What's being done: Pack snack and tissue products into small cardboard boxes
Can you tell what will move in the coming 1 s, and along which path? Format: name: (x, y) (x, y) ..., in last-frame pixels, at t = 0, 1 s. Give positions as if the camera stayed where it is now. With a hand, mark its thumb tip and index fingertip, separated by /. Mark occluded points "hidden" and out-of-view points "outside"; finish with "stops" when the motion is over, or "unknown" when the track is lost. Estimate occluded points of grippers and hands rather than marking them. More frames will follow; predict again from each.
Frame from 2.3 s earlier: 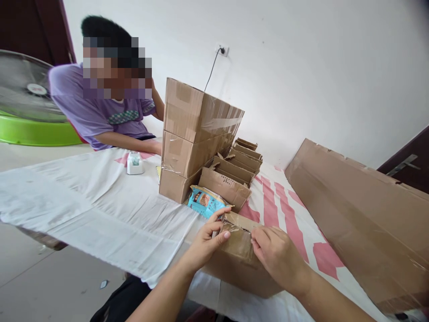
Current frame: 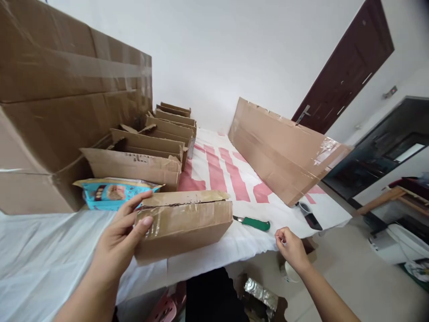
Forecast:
right hand: (279, 237)/(278, 238) (274, 243)/(274, 247)

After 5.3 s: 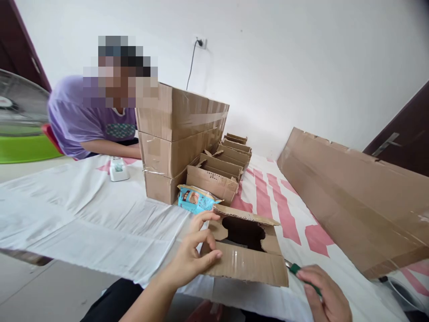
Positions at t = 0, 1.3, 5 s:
small cardboard box: (244, 249) (241, 249) (212, 222)
green-handled knife: (300, 274) hidden (305, 281)
left hand: (222, 249)/(213, 255) (213, 276)/(211, 208) (207, 285)/(211, 256)
right hand: (305, 290)/(298, 279) (231, 235)/(234, 240) (234, 278)/(237, 259)

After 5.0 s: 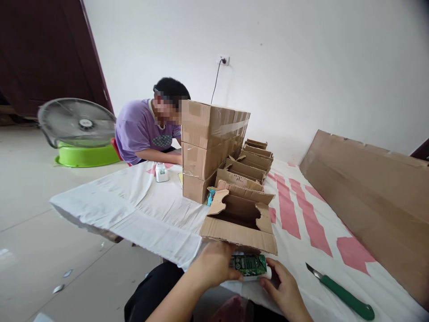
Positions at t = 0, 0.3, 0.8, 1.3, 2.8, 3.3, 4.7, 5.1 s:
small cardboard box: (240, 221) (240, 223) (241, 224) (242, 223) (247, 225) (252, 227) (248, 226) (249, 224)
green-handled knife: (340, 292) (340, 292) (340, 292) (340, 292) (327, 285) (296, 243) (259, 226) (259, 229)
left hand: (239, 277)/(240, 252) (210, 243)/(208, 242) (210, 211)/(205, 205) (214, 209)/(218, 206) (228, 225)/(229, 209) (233, 227)/(235, 213) (234, 230)/(236, 217) (235, 229)/(237, 216)
right hand: (262, 278)/(263, 260) (261, 280)/(264, 259) (262, 278)/(263, 257) (262, 277)/(263, 259) (323, 281)/(317, 270) (303, 253)/(291, 232) (276, 238)/(257, 223) (270, 238)/(258, 229)

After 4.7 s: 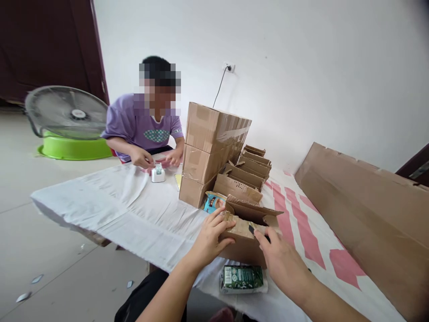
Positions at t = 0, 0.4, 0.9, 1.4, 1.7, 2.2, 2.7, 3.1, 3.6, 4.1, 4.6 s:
green-handled knife: (260, 235) (260, 238) (261, 238) (259, 235) (259, 233) (258, 230) (257, 228) (255, 229) (260, 230) (270, 226) (251, 215)
right hand: (275, 248)/(256, 232) (270, 248)/(257, 238) (267, 250)/(255, 235) (265, 246)/(253, 230) (262, 241)/(253, 228) (261, 241)/(253, 228) (258, 236)/(252, 224) (258, 234)/(253, 222) (264, 229)/(257, 222) (267, 226)/(265, 214) (255, 219)/(252, 213)

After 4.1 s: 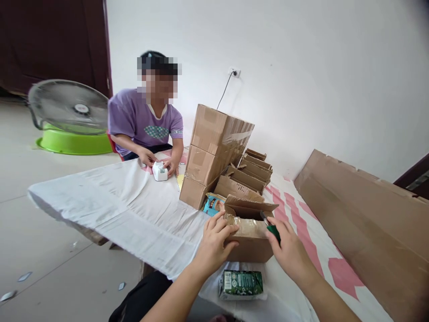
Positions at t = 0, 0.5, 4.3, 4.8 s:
green-handled knife: (273, 231) (255, 219) hidden hidden
left hand: (234, 240)/(239, 229) (234, 243)/(240, 230) (221, 231)/(223, 237) (227, 234)/(228, 235)
right hand: (269, 230)/(266, 218) (256, 223)/(254, 217) unknown

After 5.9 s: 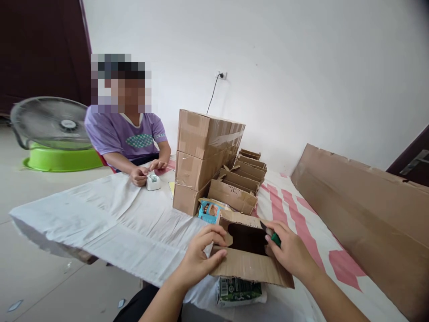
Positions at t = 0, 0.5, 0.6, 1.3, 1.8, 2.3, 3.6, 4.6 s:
small cardboard box: (247, 250) (250, 249) (249, 248) (250, 246) (249, 246) (250, 250) (253, 245) (256, 243)
green-handled knife: (274, 238) (278, 238) (280, 233) (292, 233) (292, 237) (295, 241) (283, 221) (303, 244)
left hand: (226, 248)/(225, 246) (230, 246)/(233, 225) (230, 245)/(232, 225) (229, 243)/(231, 228) (227, 243)/(229, 226) (227, 245)/(223, 216) (229, 245)/(226, 223) (230, 244)/(227, 220)
right hand: (270, 235)/(264, 224) (272, 235)/(267, 227) (274, 230)/(269, 225) (279, 227)/(280, 224) (280, 230)/(281, 230) (282, 233)/(284, 235) (272, 213)/(276, 218) (294, 247)/(289, 235)

